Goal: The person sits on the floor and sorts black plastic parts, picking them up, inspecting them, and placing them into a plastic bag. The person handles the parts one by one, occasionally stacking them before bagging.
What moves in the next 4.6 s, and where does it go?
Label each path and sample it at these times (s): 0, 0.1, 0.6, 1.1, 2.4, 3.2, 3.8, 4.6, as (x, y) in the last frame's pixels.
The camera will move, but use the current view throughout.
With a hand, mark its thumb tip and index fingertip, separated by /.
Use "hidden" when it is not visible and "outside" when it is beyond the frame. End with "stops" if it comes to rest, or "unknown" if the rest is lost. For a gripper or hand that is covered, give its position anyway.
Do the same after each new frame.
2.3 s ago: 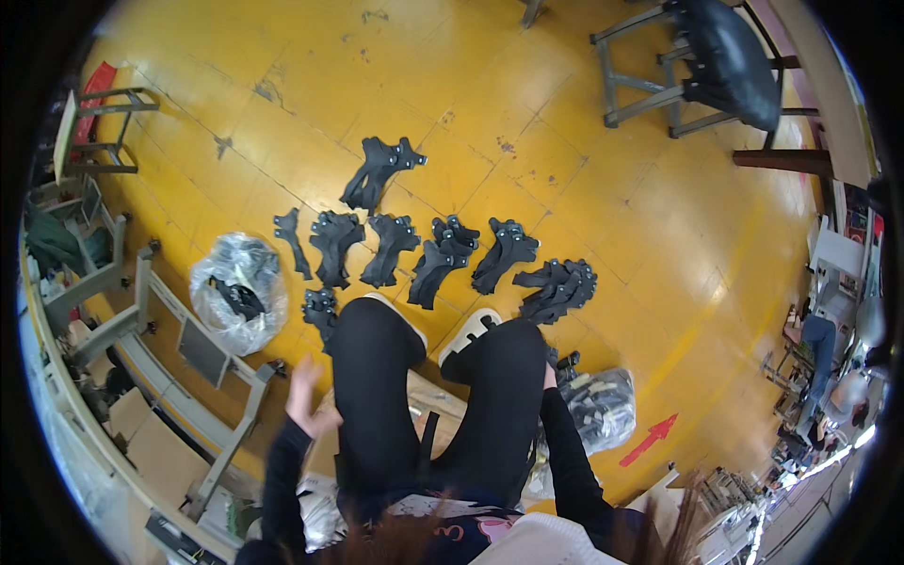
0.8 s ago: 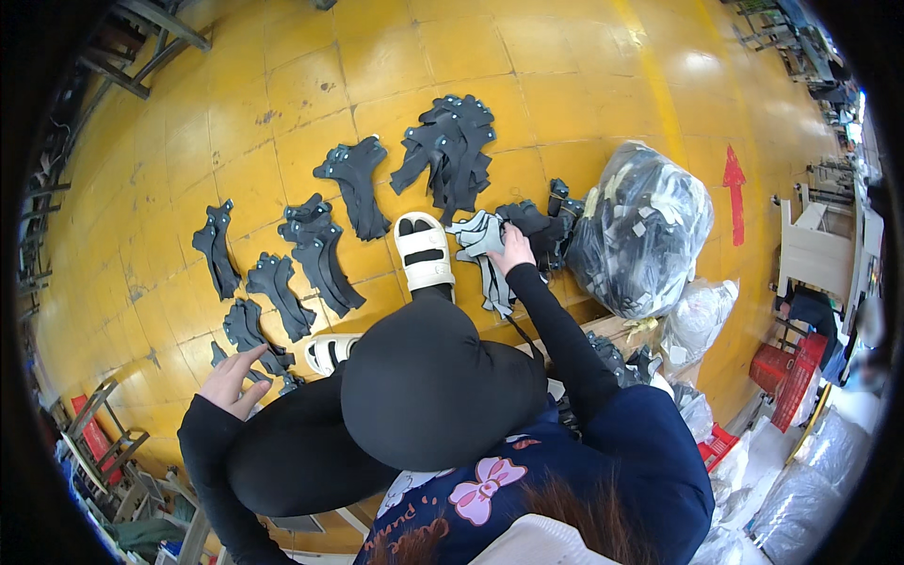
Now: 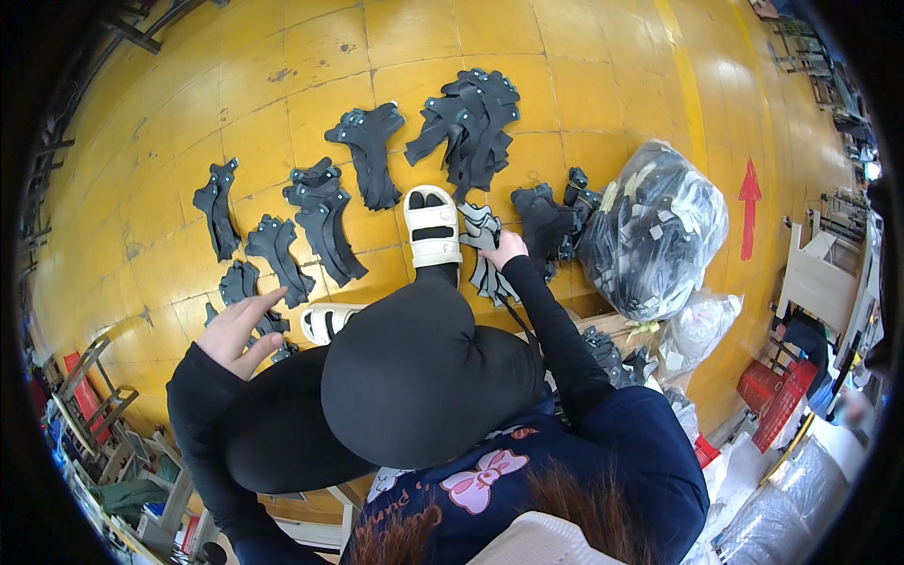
stack of black Y-shaped parts with grey backs: (484, 250) (502, 251) (542, 241) (615, 224) (299, 168) (318, 210) (311, 205) (293, 206)
black Y-shaped part: hidden hidden hidden hidden hidden (328, 215) (347, 324) (371, 160)
left hand: (276, 341)/(276, 294) (291, 327)/(295, 280) (307, 350)/(312, 302) (295, 343)/(303, 298) (309, 193)/(334, 172) (319, 219)/(351, 211) (311, 197)/(331, 197) (294, 218)/(301, 211)
right hand: (478, 252)/(499, 242) (493, 256)/(515, 246) (536, 247)/(543, 243) (617, 227)/(623, 232) (366, 171)/(355, 164) (358, 204)/(361, 190) (362, 304)/(353, 293) (387, 159)/(377, 154)

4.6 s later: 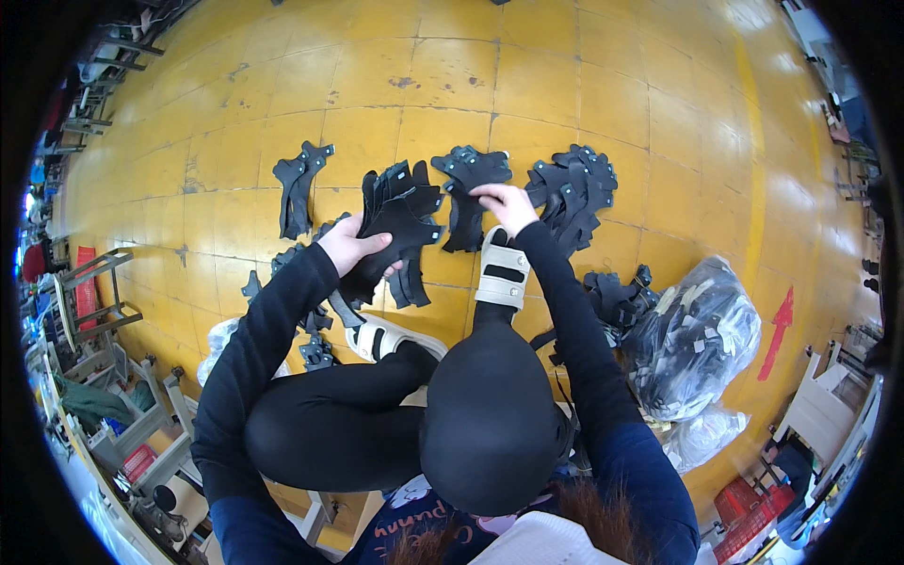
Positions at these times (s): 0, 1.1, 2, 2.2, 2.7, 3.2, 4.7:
stack of black Y-shaped parts with grey backs: (391, 226) (373, 200) (389, 208) (397, 211) (394, 199) (327, 207) (275, 293)
black Y-shaped part: hidden (436, 250) (470, 184) stops
black Y-shaped part: hidden hidden hidden hidden (423, 242) (432, 325) (368, 310)
left hand: (392, 240)/(395, 232) (370, 193)/(392, 202) (388, 204)/(407, 215) (392, 212)/(410, 221) (403, 224)/(415, 219) (331, 226)/(329, 216) (294, 304)/(292, 295)
right hand: (481, 206)/(473, 198) (466, 236)/(461, 232) (498, 182)/(497, 164) (459, 201)/(457, 188) (440, 240)/(446, 231) (446, 316)/(439, 311) (383, 297)/(371, 298)

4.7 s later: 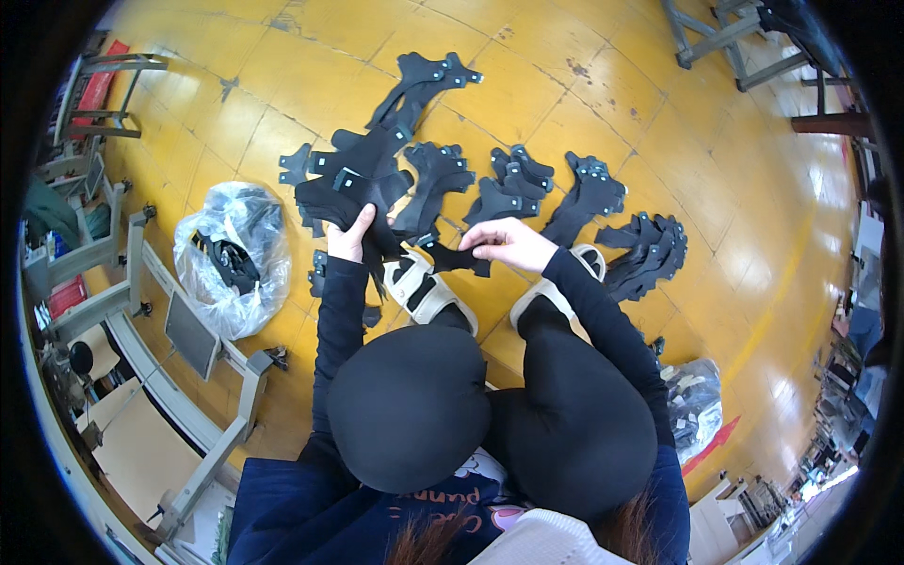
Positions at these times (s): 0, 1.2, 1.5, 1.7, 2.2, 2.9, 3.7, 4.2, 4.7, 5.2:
stack of black Y-shaped parts with grey backs: (353, 184) (359, 185) (432, 211) (494, 230) (489, 222) (499, 234) (468, 239) (470, 240) (498, 229) (462, 236)
black Y-shaped part: (455, 258) (504, 216) (522, 257) (527, 283) (548, 229) (541, 235) (519, 233) (523, 237) (566, 216) (557, 172)
left hand: (373, 207)/(370, 196) (375, 204)/(380, 194) (447, 241)/(451, 229) (501, 264)/(499, 243) (501, 274)/(486, 240) (503, 279)/(501, 244) (480, 274)/(466, 251) (479, 280)/(471, 256) (508, 276)/(496, 241) (474, 267)/(478, 237)
right hand: (479, 254)/(465, 248) (533, 231)/(530, 219) (539, 278)/(537, 266) (552, 289)/(550, 277) (576, 238)/(573, 220) (567, 239)/(564, 224) (547, 237)/(543, 224) (548, 243)/(546, 231) (588, 227)/(588, 213) (579, 196)/(576, 178)

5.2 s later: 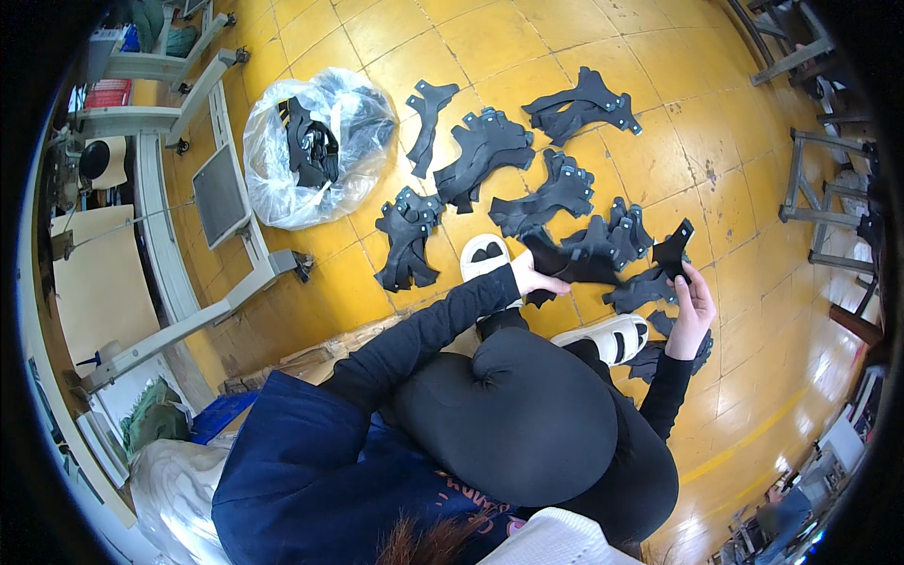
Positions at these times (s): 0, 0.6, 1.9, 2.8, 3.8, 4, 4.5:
stack of black Y-shaped parts with grey backs: (572, 258) (570, 268) (525, 261) (524, 277) (513, 278) stops
black Y-shaped part: (671, 251) (628, 261) (727, 299) (719, 301) (745, 378) (763, 381) (765, 383)
left hand: (570, 291)/(584, 267) (556, 293)/(567, 272) (522, 288)/(517, 278) (517, 296)/(503, 280) (499, 284)/(505, 269) stops
right hand: (677, 280)/(682, 265) (652, 283)/(652, 268) (722, 322)/(729, 313) (739, 333)/(746, 326) (747, 391)/(755, 384) (755, 417)/(765, 411) (753, 418)/(763, 416)

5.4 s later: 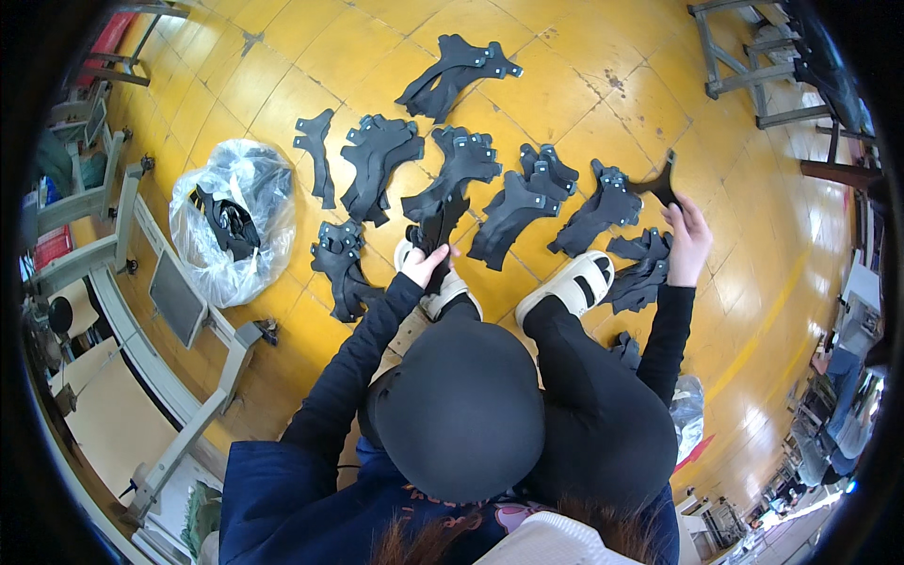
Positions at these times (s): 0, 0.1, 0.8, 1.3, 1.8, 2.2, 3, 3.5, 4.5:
stack of black Y-shaped parts with grey backs: (439, 226) (445, 218) (482, 205) (473, 206) (480, 208) (475, 207) (414, 198) (550, 263) (425, 232)
black Y-shaped part: (658, 182) (641, 167) (570, 108) stops
black Y-shaped part: hidden hidden (494, 204) (500, 226) (526, 258) (575, 195) (521, 210) stops
left hand: (445, 248)/(450, 248) (447, 239)/(459, 238) (476, 224)/(492, 215) (481, 223)/(495, 221) (490, 231)/(500, 224) (496, 231)/(498, 215) (435, 218)/(429, 205) (513, 279)/(525, 258) (435, 240)/(429, 220)
right hand: (675, 208)/(676, 194) (662, 192)/(661, 180) (616, 128)/(611, 119) (532, 222)/(534, 215) (556, 241)/(554, 231) (594, 187)/(592, 175) (557, 226)/(549, 212) (569, 294)/(574, 289) (574, 274)/(575, 261)

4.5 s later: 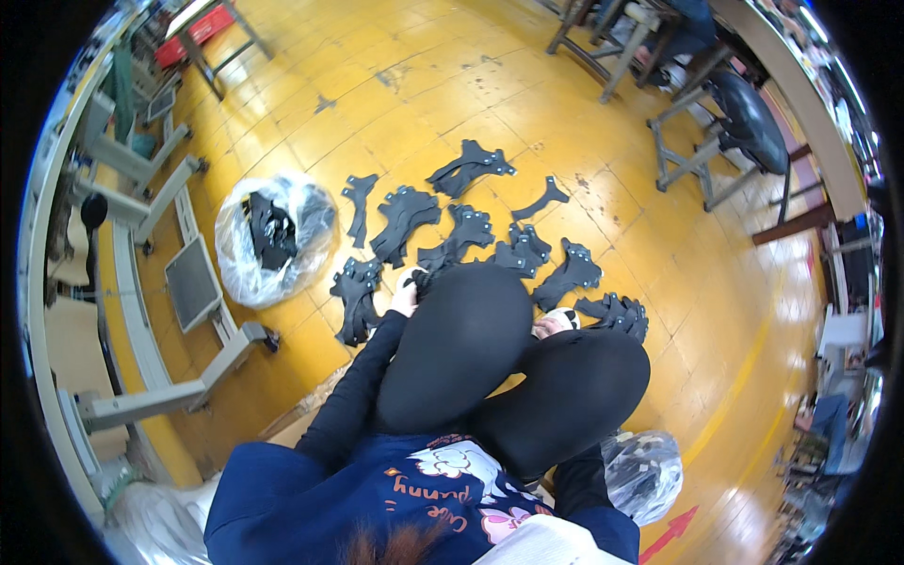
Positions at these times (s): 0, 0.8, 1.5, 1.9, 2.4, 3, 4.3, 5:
stack of black Y-shaped parts with grey backs: (420, 280) (380, 201) (461, 257) (480, 268) (473, 258) (467, 259) (462, 241) (453, 246)
black Y-shaped part: hidden hidden hidden (513, 269) (585, 237) (592, 223) (603, 224) (603, 224)
black Y-shaped part: hidden hidden hidden hidden hidden (475, 270) (495, 250) (505, 249)
left hand: (427, 287)/(424, 271) (372, 219)/(366, 215) (452, 274)/(451, 270) (474, 278)/(477, 273) (473, 272)/(478, 266) (468, 272)/(473, 273) (475, 262)/(479, 259) (470, 269)/(470, 259)
right hand: (539, 329)/(539, 320) (527, 327)/(526, 326) (486, 307)/(466, 293) (508, 292)/(495, 282) (574, 249)/(572, 238) (589, 247)/(589, 239) (527, 249)/(519, 243) (543, 251)/(540, 246)

